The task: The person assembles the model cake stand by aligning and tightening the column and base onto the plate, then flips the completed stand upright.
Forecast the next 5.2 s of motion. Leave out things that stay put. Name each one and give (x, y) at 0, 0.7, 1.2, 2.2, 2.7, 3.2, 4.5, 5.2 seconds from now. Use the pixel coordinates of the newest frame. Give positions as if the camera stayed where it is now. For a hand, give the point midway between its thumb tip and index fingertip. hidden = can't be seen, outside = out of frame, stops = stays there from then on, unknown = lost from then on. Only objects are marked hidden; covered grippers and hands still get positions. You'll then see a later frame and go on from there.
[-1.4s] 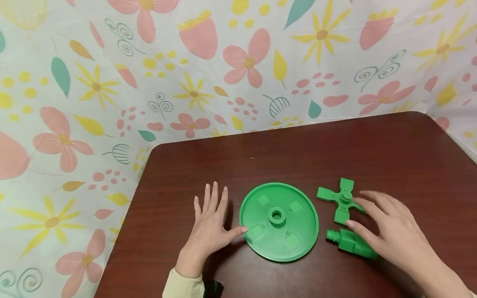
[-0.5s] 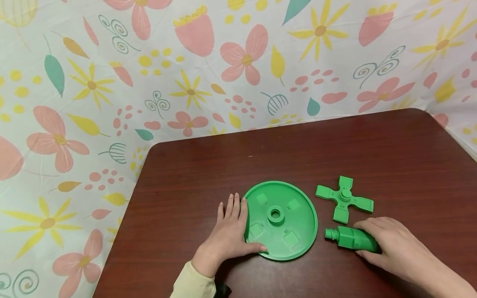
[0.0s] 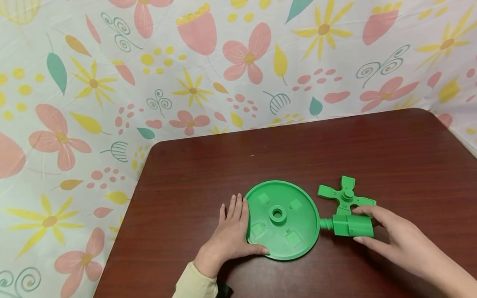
green threaded column: (349, 225) (305, 206) (287, 205) (277, 207) stops
right hand: (361, 227) (316, 200) (295, 200) (279, 206) (279, 198) (277, 203) stops

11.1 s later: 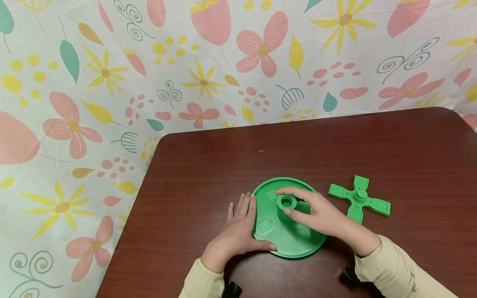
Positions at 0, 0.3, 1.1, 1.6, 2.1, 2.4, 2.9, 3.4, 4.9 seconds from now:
green cross-shaped base: (360, 199) (360, 199) (360, 199) (360, 199) (360, 199) (360, 199) (360, 199) (359, 198) (299, 193)
right hand: (288, 201) (288, 202) (289, 203) (290, 203) (293, 203) (339, 190) (383, 202) (385, 204) (303, 198)

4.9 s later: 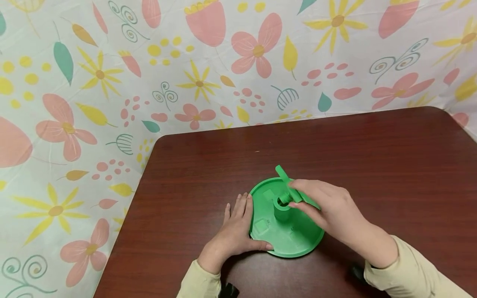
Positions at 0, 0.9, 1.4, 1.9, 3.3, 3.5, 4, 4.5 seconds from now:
green cross-shaped base: (294, 190) (281, 196) stops
right hand: (298, 197) (276, 223) (296, 178) (305, 181) (293, 216) (300, 208) (311, 193) (312, 207)

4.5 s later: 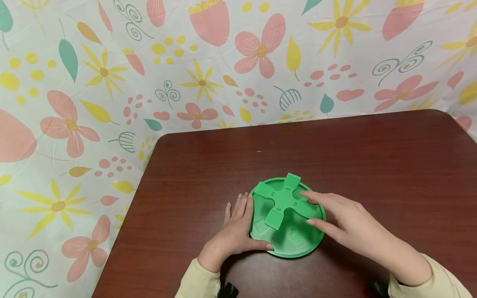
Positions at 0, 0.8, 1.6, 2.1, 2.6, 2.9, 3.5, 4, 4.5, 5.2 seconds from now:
right hand: (312, 208) (295, 218) (314, 194) (314, 193) (314, 193) (316, 200) (304, 216) (292, 219) (306, 204) (315, 198)

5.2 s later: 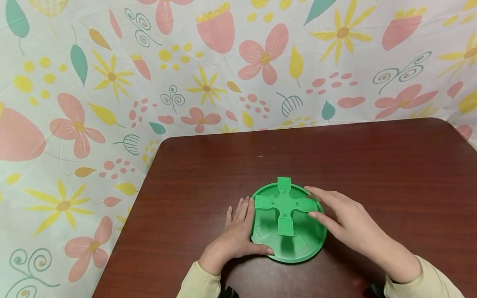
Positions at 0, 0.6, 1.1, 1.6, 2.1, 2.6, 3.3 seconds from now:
green cross-shaped base: (285, 204) (285, 204) (286, 204) (285, 204) (285, 203) (285, 203) (282, 185)
right hand: (316, 202) (317, 214) (316, 215) (317, 214) (322, 225) (323, 225) (328, 219)

